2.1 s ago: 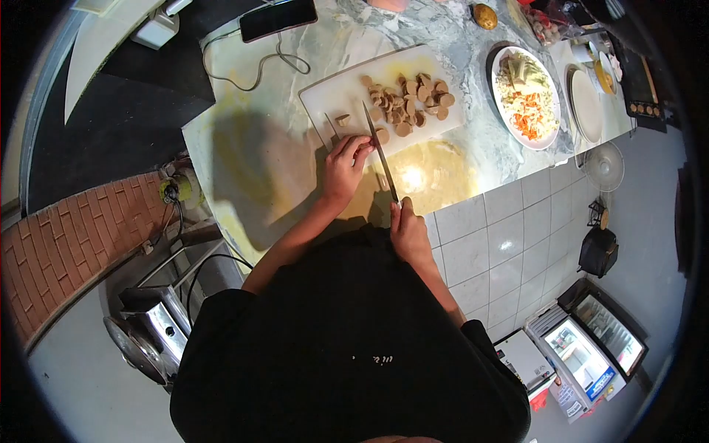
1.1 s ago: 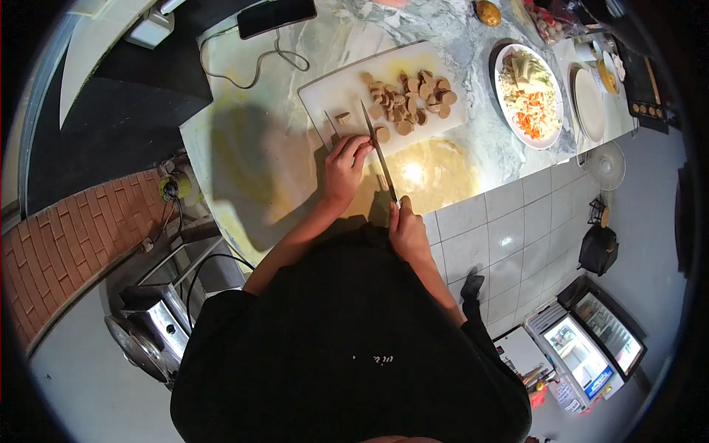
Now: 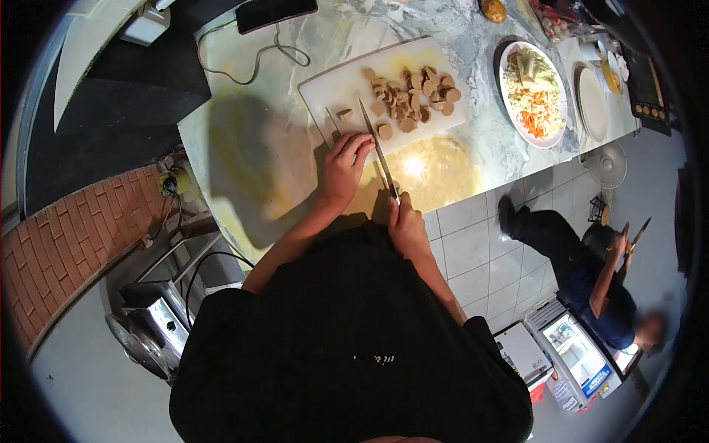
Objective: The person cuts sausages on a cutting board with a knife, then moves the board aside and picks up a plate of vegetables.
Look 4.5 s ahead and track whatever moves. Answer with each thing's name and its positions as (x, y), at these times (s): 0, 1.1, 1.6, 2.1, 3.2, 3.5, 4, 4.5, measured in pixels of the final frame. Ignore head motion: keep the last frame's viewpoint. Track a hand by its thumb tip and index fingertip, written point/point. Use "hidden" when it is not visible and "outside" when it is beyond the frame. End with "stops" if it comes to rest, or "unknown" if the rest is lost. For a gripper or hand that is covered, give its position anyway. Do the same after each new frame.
short sausage piece: (345, 113) (343, 114) (350, 133) (353, 134) (354, 133) (355, 132) (362, 128) (364, 130)
left hand: (371, 146)/(368, 138) (348, 128)/(355, 118) (352, 141)/(355, 128) (357, 140)/(351, 129) (355, 138)/(351, 127) (354, 139)/(350, 126) (361, 135)/(356, 124) (364, 137)/(361, 125)

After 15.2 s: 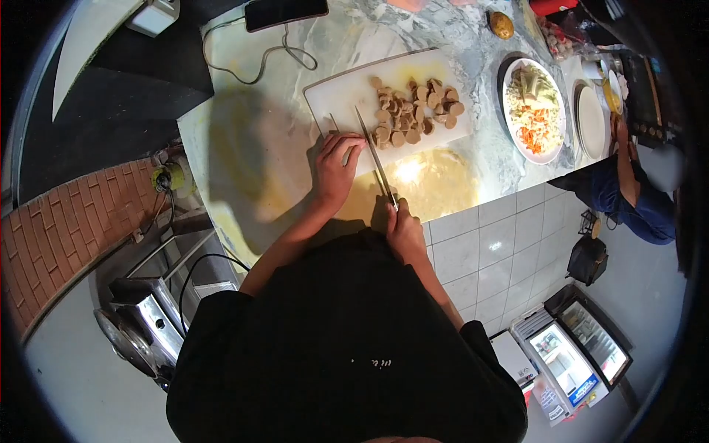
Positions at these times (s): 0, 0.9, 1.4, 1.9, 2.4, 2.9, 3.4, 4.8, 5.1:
kitchen knife: (377, 158) (414, 168) (436, 156) (447, 120) (456, 61) (400, 79) (470, 92) (441, 85) (445, 103)
short sausage piece: (366, 141) (375, 133) (377, 135) (370, 119) (464, 164) (428, 149) hidden hidden hidden
left hand: (362, 145)/(360, 142) (378, 144)/(376, 126) (377, 142)/(374, 132) (376, 126)/(369, 112) (455, 169)/(454, 147) (422, 157)/(417, 140) (368, 138)/(350, 121) (357, 154)/(327, 144) (348, 148)/(320, 138)
right hand: (387, 206)/(398, 205) (421, 223)/(421, 229) (440, 209)/(441, 214) (473, 174)/(472, 181) (479, 177)/(474, 166) (446, 158)/(444, 149) (494, 132)/(495, 136) (483, 115)/(489, 104) (475, 137)/(482, 117)

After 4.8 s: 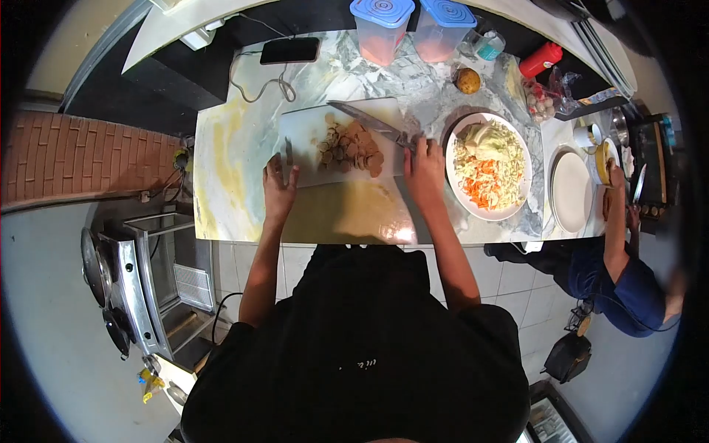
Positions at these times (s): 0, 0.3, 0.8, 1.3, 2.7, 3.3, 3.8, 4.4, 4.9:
kitchen knife: (380, 126) (382, 143) (382, 143) (382, 143) (413, 151) stops
left hand: (296, 168)/(279, 156) (291, 162)/(277, 151) (291, 180)/(277, 164) (290, 213)/(286, 193) (304, 203)/(287, 172) (301, 196)/(285, 172) (296, 167)/(289, 148) (295, 167)/(290, 151) (300, 163)/(284, 147)
right hand: (408, 153)/(416, 144) (397, 172)/(407, 156) (385, 185)/(394, 170) (380, 211)/(386, 198) (413, 191)/(423, 181) (413, 189)/(423, 180) unknown

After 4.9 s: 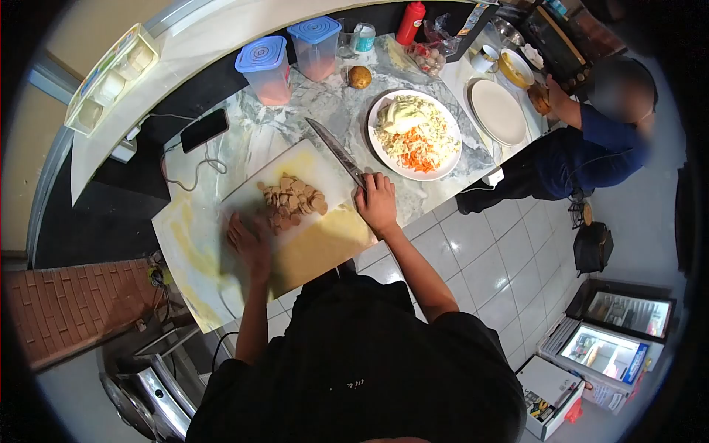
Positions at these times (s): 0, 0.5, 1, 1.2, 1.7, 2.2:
left hand: (257, 219)/(236, 212) (257, 219)/(236, 212) (250, 191)/(230, 196) (308, 164)/(285, 156) (368, 155)/(357, 135) (342, 151)/(330, 135)
right hand: (360, 192)/(366, 178) (415, 161)/(420, 151) (468, 105)/(468, 101) (477, 101)/(476, 99) (521, 77)/(527, 80) (518, 75)/(526, 79)

